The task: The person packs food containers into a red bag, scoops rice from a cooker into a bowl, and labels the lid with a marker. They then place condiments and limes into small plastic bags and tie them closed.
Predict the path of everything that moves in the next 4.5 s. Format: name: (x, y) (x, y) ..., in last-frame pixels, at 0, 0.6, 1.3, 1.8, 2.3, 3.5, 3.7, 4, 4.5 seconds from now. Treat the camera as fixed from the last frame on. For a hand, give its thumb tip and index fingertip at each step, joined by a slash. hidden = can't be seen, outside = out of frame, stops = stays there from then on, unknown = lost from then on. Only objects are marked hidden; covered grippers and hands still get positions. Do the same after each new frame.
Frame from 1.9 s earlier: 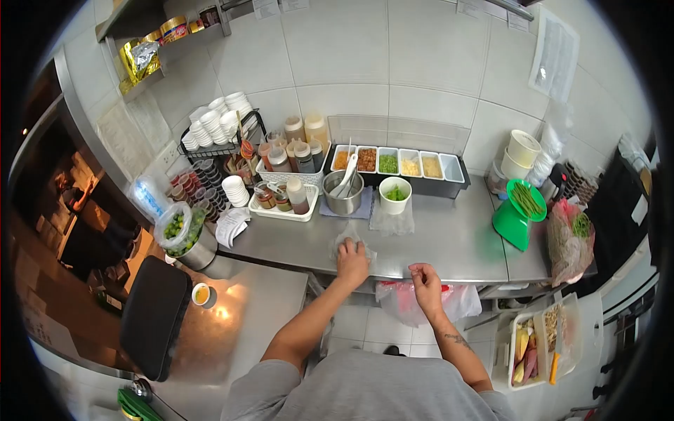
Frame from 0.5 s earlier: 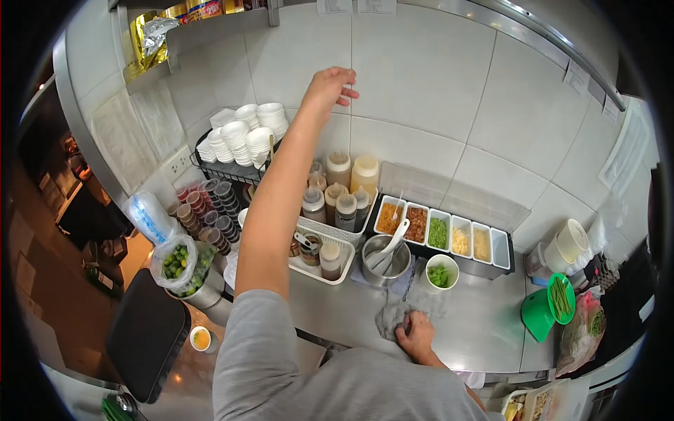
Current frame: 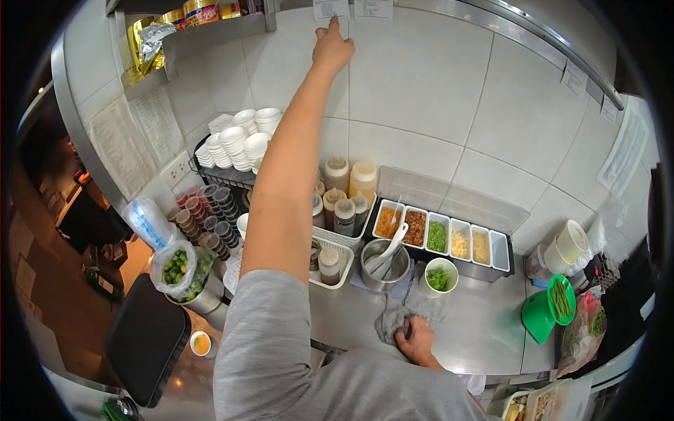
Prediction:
gray wiping cloth: (395, 320) (394, 322) (394, 322) (397, 321) (439, 336) (489, 336) stops
left hand: (351, 41)/(331, 18) (349, 37)/(335, 17) (332, 27)/(331, 16) (363, 5)/outside (528, 26)/(526, 28) (551, 391)/(557, 372) (517, 374)/(515, 363) (460, 358)/(460, 351) (458, 362)/(463, 354)
right hand: (401, 330)/(408, 327) (401, 330)/(408, 326) (402, 330)/(409, 326) (403, 331)/(410, 325) (437, 348)/(446, 342) (491, 345)/(499, 344) (492, 344)/(500, 343) (495, 342)/(502, 342) (498, 341)/(501, 338)

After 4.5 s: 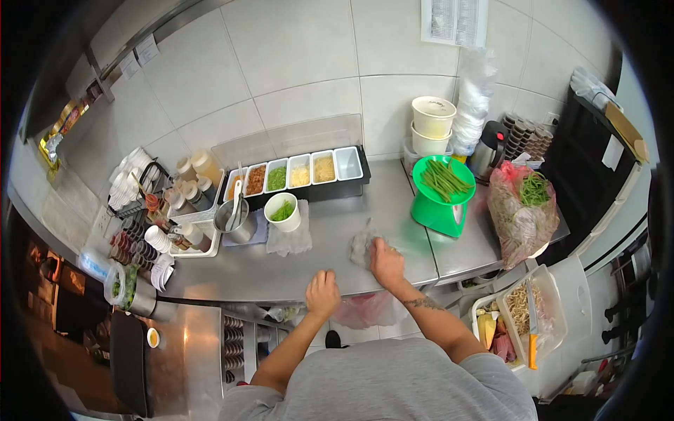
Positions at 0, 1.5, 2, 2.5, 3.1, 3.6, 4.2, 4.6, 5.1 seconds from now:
gray wiping cloth: (364, 247) (324, 254) (323, 251) (322, 254) (326, 259) (317, 258) stops
lidded cups of brown sauce: hidden hidden hidden hidden hidden hidden hidden (253, 377) (197, 301)
lidded cups of dark sauce: hidden hidden hidden hidden hidden hidden hidden (261, 377) (209, 306)
left hand: (334, 283)/(332, 273) (155, 273)/(145, 264) (154, 284)/(139, 273) (246, 315)/(247, 308) (254, 379)/(254, 379) (225, 372)/(226, 371) (236, 374)/(235, 374) (266, 374)/(254, 372) (216, 311)/(210, 305)
right hand: (374, 249)/(377, 244) (328, 253)/(338, 249) (329, 253)/(337, 251) (329, 257)/(336, 242) (330, 267)/(325, 252) stops

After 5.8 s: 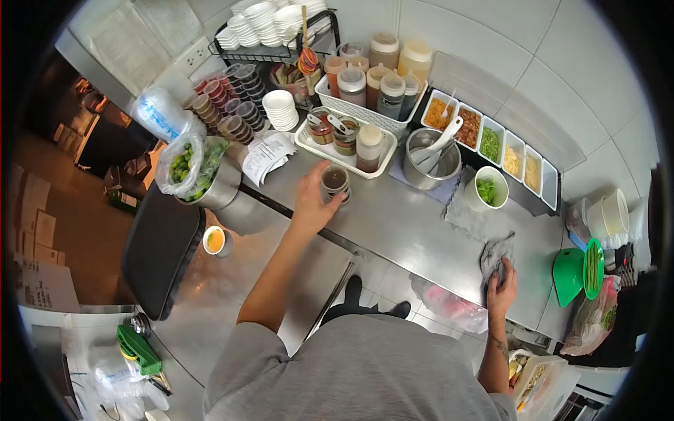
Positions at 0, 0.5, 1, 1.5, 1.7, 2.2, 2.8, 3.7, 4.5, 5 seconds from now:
lidded cups of brown sauce: (335, 179) (299, 168) (296, 182) (296, 182) (296, 182) (296, 182) (232, 104) hidden hidden hidden
lidded cups of dark sauce: (339, 195) (337, 189) (341, 187) (219, 92) (224, 91) (219, 89) (219, 89) hidden hidden hidden
left hand: (342, 196)/(327, 162) (311, 184)/(293, 158) (347, 204)/(338, 172) (233, 99)/(209, 84) (234, 98)/(214, 85) (243, 135)/(234, 120) (247, 110)/(226, 96) (235, 65)/(234, 64) (219, 91)/(215, 83) (224, 93)/(223, 81)

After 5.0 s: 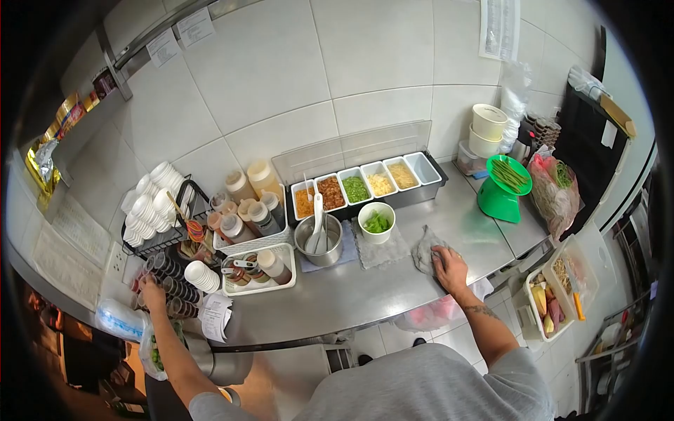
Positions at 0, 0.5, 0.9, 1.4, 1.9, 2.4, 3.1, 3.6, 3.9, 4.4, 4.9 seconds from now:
single cup of brown sauce: hidden (155, 284) (204, 298) (290, 313) (290, 313) (290, 313) (290, 313) (290, 313) (290, 313) (291, 308) (333, 310)
small clear plastic bag: hidden hidden hidden hidden (102, 314) (237, 284) (343, 298) (358, 302) (346, 312) (341, 311) (336, 302)
left hand: (155, 284)/(149, 275) (169, 283)/(165, 283) (246, 314)/(244, 311) (101, 281)/(87, 283) (71, 290)/(71, 290) (159, 253)/(168, 249) (334, 311)/(331, 295) (344, 307)/(344, 300) (358, 325)/(355, 318) (287, 307)/(287, 311) (327, 307)/(327, 300)
right hand: (437, 258)/(437, 250) (437, 259)/(436, 250) (437, 258)/(436, 250) (420, 258)/(419, 252) (388, 272)/(385, 270) (305, 291)/(297, 256) (366, 297)/(356, 288) (362, 292)/(358, 290) (353, 311)/(344, 304) (350, 293)/(340, 292) (328, 289)/(324, 294)

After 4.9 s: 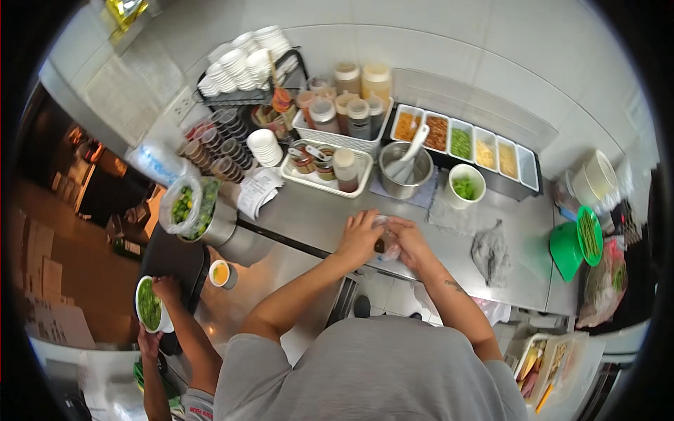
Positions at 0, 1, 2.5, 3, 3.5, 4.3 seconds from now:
single cup of brown sauce: (379, 245) (368, 244) (373, 244) (365, 243) stops
small clear plastic bag: (386, 239) (370, 245) (378, 241) (371, 237) stops
squeeze bottle of brown sauce: (345, 171) (156, 255) (347, 168) stops
left hand: (375, 239)/(380, 232) (169, 271)/(154, 263) (361, 175)/(339, 157) (268, 154)/(269, 151) (273, 121)/(270, 118) (271, 120)/(274, 117)
right hand: (388, 222)/(380, 224) (377, 230)/(372, 231) (392, 241)/(390, 229) (385, 234)/(381, 224) (388, 233)/(385, 224) (382, 235)/(378, 229)

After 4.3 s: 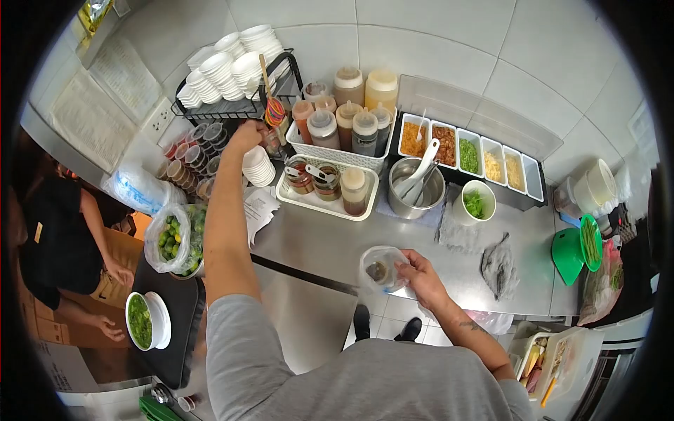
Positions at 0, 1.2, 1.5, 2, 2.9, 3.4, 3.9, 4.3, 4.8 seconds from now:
small clear plastic bag: (382, 268) (383, 262) (386, 259) (398, 255) (383, 258) (379, 263) stops
orange condiment packet: hidden (259, 128) (240, 134) (295, 180) (387, 256) (386, 265) hidden hidden hidden
single cup of dark red sauce: (187, 403) (187, 403) (187, 403) (187, 403) (196, 400) (350, 292) (377, 271) stops
left hand: (261, 134)/(265, 130) (252, 125)/(252, 122) (231, 138)/(232, 137) (388, 244)/(385, 246) (192, 393)/(176, 389) (357, 298)/(343, 273) (376, 287)/(374, 253) (177, 238)/(175, 227) (170, 239)/(167, 231)
right hand: (397, 264)/(391, 257) (396, 253)/(392, 246) (402, 254)/(398, 235) (403, 244)/(399, 233) (400, 252)/(394, 234) (393, 257)/(391, 239) (387, 261)/(383, 241) (393, 255)/(392, 235) (394, 258)/(392, 239)

